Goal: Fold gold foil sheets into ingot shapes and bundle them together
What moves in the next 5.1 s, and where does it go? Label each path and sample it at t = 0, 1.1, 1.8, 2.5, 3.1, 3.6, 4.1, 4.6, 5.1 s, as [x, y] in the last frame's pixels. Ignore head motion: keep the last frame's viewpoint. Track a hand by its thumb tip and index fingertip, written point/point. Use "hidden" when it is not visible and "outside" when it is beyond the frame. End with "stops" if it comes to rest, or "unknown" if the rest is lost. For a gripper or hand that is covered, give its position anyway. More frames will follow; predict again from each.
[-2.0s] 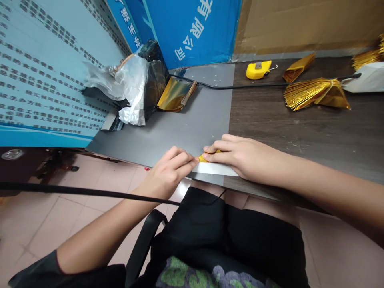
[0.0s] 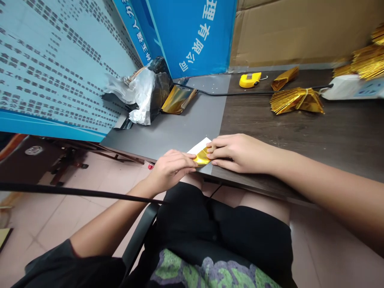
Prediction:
gold foil sheet with white backing: [201, 154] [197, 158] [194, 156] [197, 152] [196, 153] [197, 154] [196, 154] [193, 153] [197, 152]
left hand: [194, 169]/[196, 169] [194, 159]/[186, 162] [190, 160]/[185, 165] [191, 156]/[183, 164] [191, 156]/[184, 165] [191, 156]/[184, 162] [190, 156]/[184, 161] [181, 158]/[178, 162] [199, 175]/[198, 162]
right hand: [213, 161]/[209, 162] [197, 163]/[204, 165] [196, 161]/[199, 164] [197, 156]/[206, 163] [198, 157]/[206, 161] [199, 158]/[198, 161] [198, 156]/[200, 161] [198, 157]/[202, 162] [202, 160]/[204, 163]

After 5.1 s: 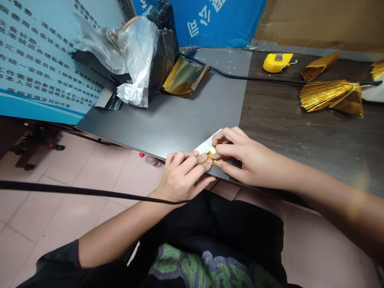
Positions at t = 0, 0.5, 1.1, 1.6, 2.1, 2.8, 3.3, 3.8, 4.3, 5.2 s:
gold foil sheet with white backing: [210, 150] [215, 150] [214, 150] [213, 152] [211, 154] [210, 147] [210, 147] [209, 147] [212, 155] [227, 144]
left hand: [211, 177]/[210, 162] [213, 177]/[210, 162] [211, 176]/[210, 162] [203, 173]/[211, 167] [205, 177]/[209, 173] [209, 162]/[203, 162] [209, 160]/[203, 161] [206, 159]/[199, 157] [203, 151]/[204, 140] [220, 151]/[212, 148]
right hand: [219, 161]/[221, 165] [229, 170]/[221, 172] [230, 177]/[218, 169] [225, 169]/[221, 172] [219, 166]/[212, 169] [217, 164]/[214, 167] [216, 164]/[215, 166] [212, 164]/[216, 167] [219, 171]/[222, 170] [240, 136]/[236, 140]

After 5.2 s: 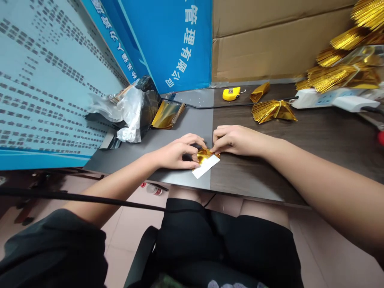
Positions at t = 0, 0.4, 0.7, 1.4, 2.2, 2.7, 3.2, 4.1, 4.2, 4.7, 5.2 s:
gold foil sheet with white backing: [205, 161] [208, 161] [207, 161] [208, 161] [204, 170] stops
left hand: [200, 167]/[194, 166] [203, 170]/[213, 158] [204, 169]/[209, 160] [204, 167]/[210, 161] [201, 177]/[208, 172] [200, 178]/[206, 175] [199, 178]/[207, 176] [198, 179]/[207, 176] [198, 178]/[208, 176] [198, 179]/[210, 175] [199, 179]/[212, 175]
right hand: [214, 153]/[213, 156] [214, 147]/[215, 151] [215, 145]/[220, 147] [222, 178]/[216, 154] [202, 183]/[200, 183] [200, 180]/[201, 181] [200, 177]/[200, 181] [200, 178]/[200, 179] [200, 178]/[199, 180] [198, 185]/[197, 183] [200, 189]/[197, 184]

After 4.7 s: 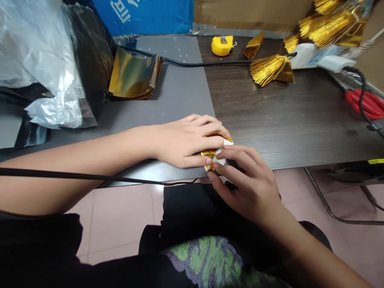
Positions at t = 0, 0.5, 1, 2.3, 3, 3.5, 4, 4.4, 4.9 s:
left hand: [214, 165]/[220, 156] [215, 166]/[224, 156] [214, 165]/[220, 155] [214, 165]/[221, 156] [213, 163]/[221, 155] [214, 163]/[221, 154] [211, 161]/[216, 153] [211, 159]/[223, 148] [194, 171]/[199, 164]
right hand: [212, 172]/[213, 170] [213, 176]/[212, 172] [217, 175]/[213, 174] [219, 177]/[210, 173] [217, 178]/[209, 172] [218, 178]/[210, 171] [233, 164]/[229, 150] [233, 159]/[227, 146] [238, 157]/[229, 153]

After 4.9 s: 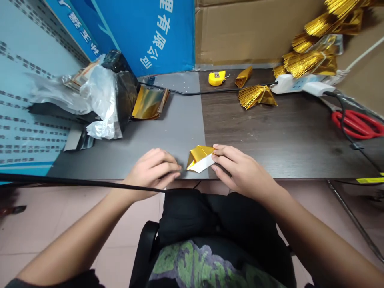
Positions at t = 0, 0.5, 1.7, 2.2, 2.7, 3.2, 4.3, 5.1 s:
gold foil sheet with white backing: [201, 158] [201, 160] [205, 169] [206, 168] [205, 165] [206, 165] [206, 166] [209, 166]
left hand: [179, 173]/[182, 167] [189, 179]/[191, 169] [190, 176]/[191, 176] [191, 176]/[191, 175] [191, 171]/[188, 171] [192, 167]/[185, 171] [191, 165]/[182, 172] [191, 167]/[183, 173]
right hand: [215, 165]/[211, 162] [214, 169]/[210, 163] [222, 180]/[217, 180] [222, 179]/[218, 177] [223, 173]/[223, 174] [224, 170]/[226, 173] [222, 167]/[225, 172] [233, 167]/[234, 172]

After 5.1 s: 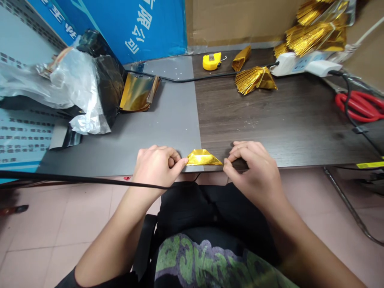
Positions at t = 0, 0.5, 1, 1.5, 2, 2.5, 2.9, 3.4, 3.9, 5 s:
gold foil sheet with white backing: [203, 158] [197, 158] [193, 159] [192, 160] [195, 159] [201, 159] [198, 158] [197, 156] [203, 170] [204, 99]
tied bundle of gold foil ingots: [256, 80] [256, 80] [256, 80] [256, 80] [256, 80] [256, 80] [256, 80] [256, 80] [256, 80] [228, 85]
left hand: [185, 160]/[177, 166] [185, 160]/[176, 166] [172, 157]/[170, 163] [187, 170]/[186, 162] [192, 172]/[190, 158] [194, 172]/[189, 158] [193, 172]/[190, 157] [191, 172]/[198, 161] [194, 174]/[199, 172] [207, 102]/[207, 101]
right hand: [229, 158]/[230, 163] [195, 180]/[192, 158] [196, 176]/[191, 158] [195, 176]/[190, 158] [198, 178]/[196, 157] [216, 176]/[213, 161] [206, 179]/[199, 163] [208, 179]/[199, 162] [213, 178]/[205, 174] [222, 94]/[226, 84]

